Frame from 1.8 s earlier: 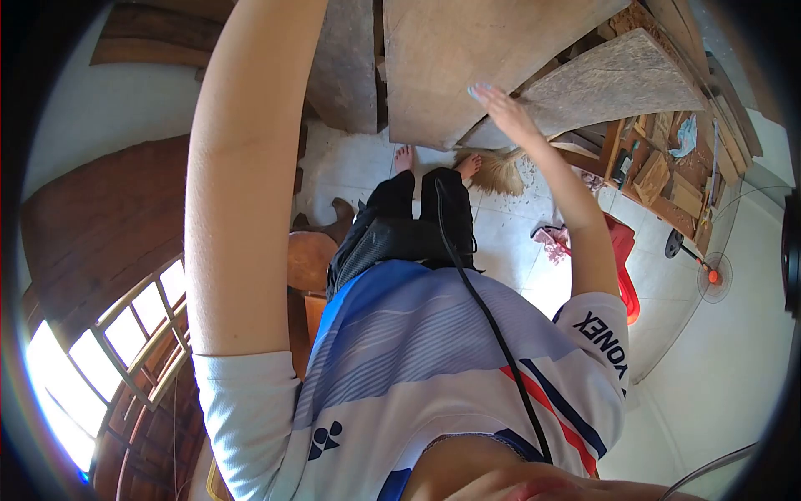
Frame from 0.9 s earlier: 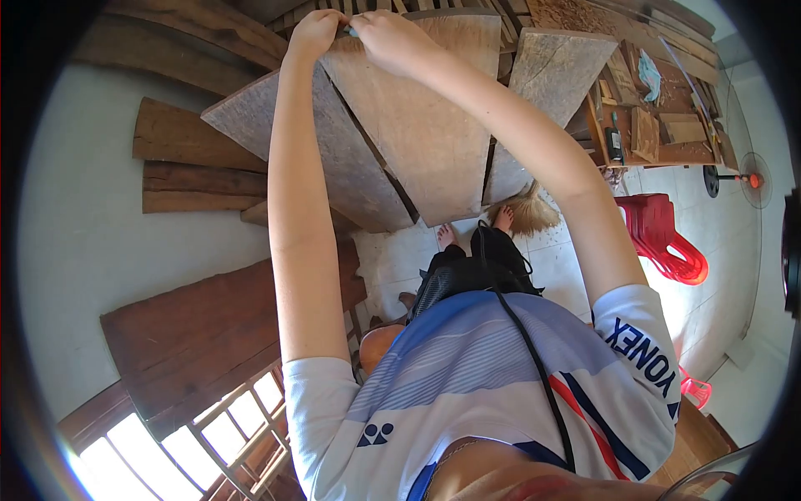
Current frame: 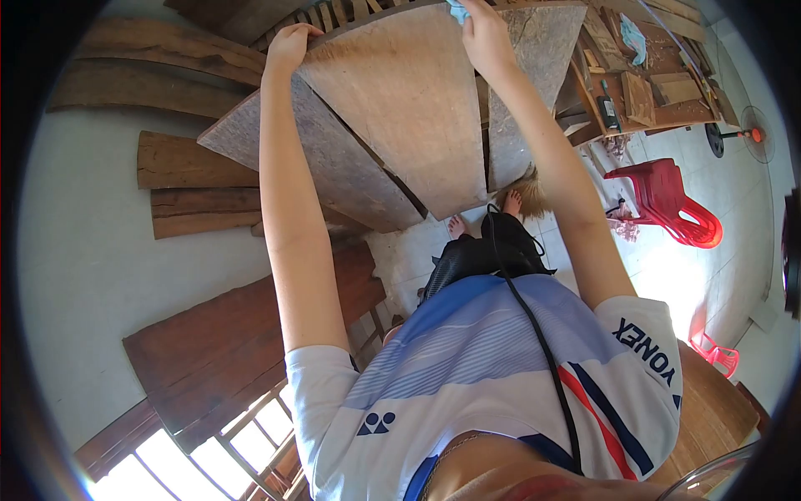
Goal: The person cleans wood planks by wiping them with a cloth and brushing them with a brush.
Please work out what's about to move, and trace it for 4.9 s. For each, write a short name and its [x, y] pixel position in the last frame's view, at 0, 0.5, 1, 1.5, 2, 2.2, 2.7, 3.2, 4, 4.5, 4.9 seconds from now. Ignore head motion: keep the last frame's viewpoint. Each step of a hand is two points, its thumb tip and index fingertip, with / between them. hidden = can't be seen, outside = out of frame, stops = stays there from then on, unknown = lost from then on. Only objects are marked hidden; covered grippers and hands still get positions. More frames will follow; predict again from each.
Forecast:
light blue cloth with pink print: [458, 11] [459, 25] [339, 52] [308, 102] [424, 190] [484, 99] [524, 9] [556, 13] [568, 11] [520, 60] [517, 83]
left hand: [304, 29]/[318, 32] [303, 29]/[315, 34] [309, 31]/[315, 37] [310, 22]/[319, 35] [313, 25]/[320, 32] [311, 20]/[317, 25] [514, 54]/[478, 25] [533, 30]/[471, 17] [518, 14]/outside outside outside
right hand: [459, 13]/outside [470, 34]/[469, 9] [368, 73]/[336, 48] [332, 113]/[318, 105] [433, 185]/[419, 186] [501, 110]/[480, 91] [523, 13]/outside [562, 14]/outside [571, 13]/outside [526, 77]/[508, 68] [528, 90]/[511, 83]

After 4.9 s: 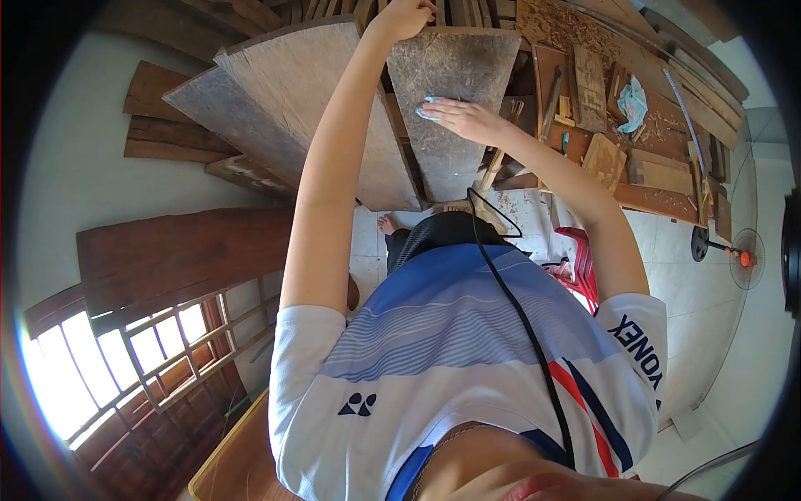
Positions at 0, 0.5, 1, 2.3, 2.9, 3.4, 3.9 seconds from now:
light blue cloth with pink print: [429, 109] [409, 99] [438, 97] [520, 123] [536, 131] [522, 135] [507, 129]
left hand: [422, 10]/[427, 11] [425, 11]/[429, 16] [430, 9]/[429, 15] [426, 8]/[424, 18] [457, 24]/[464, 15] [510, 153]/[498, 140] [511, 127]/[502, 107]
right hand: [440, 119]/[421, 107] [424, 109]/[398, 87] [443, 118]/[431, 82] [545, 107]/[536, 94] [546, 128]/[548, 112] [535, 124]/[536, 126] [509, 149]/[506, 120]

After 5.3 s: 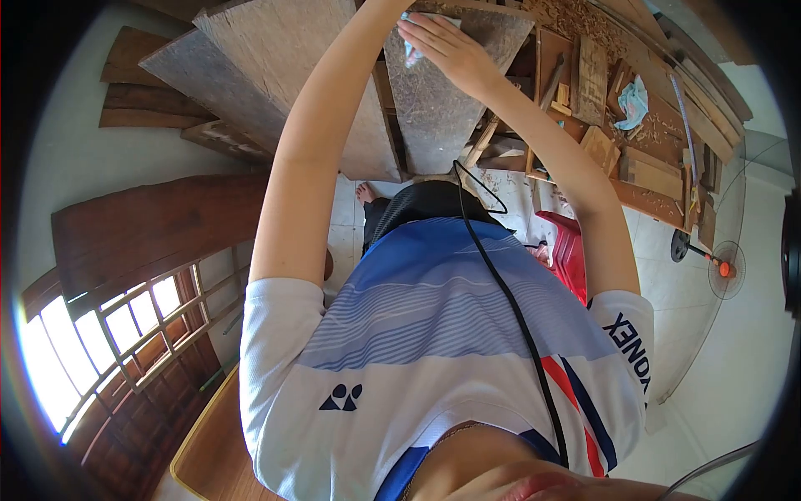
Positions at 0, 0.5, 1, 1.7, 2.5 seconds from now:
light blue cloth with pink print: hidden hidden [473, 51] [406, 48] [411, 95]

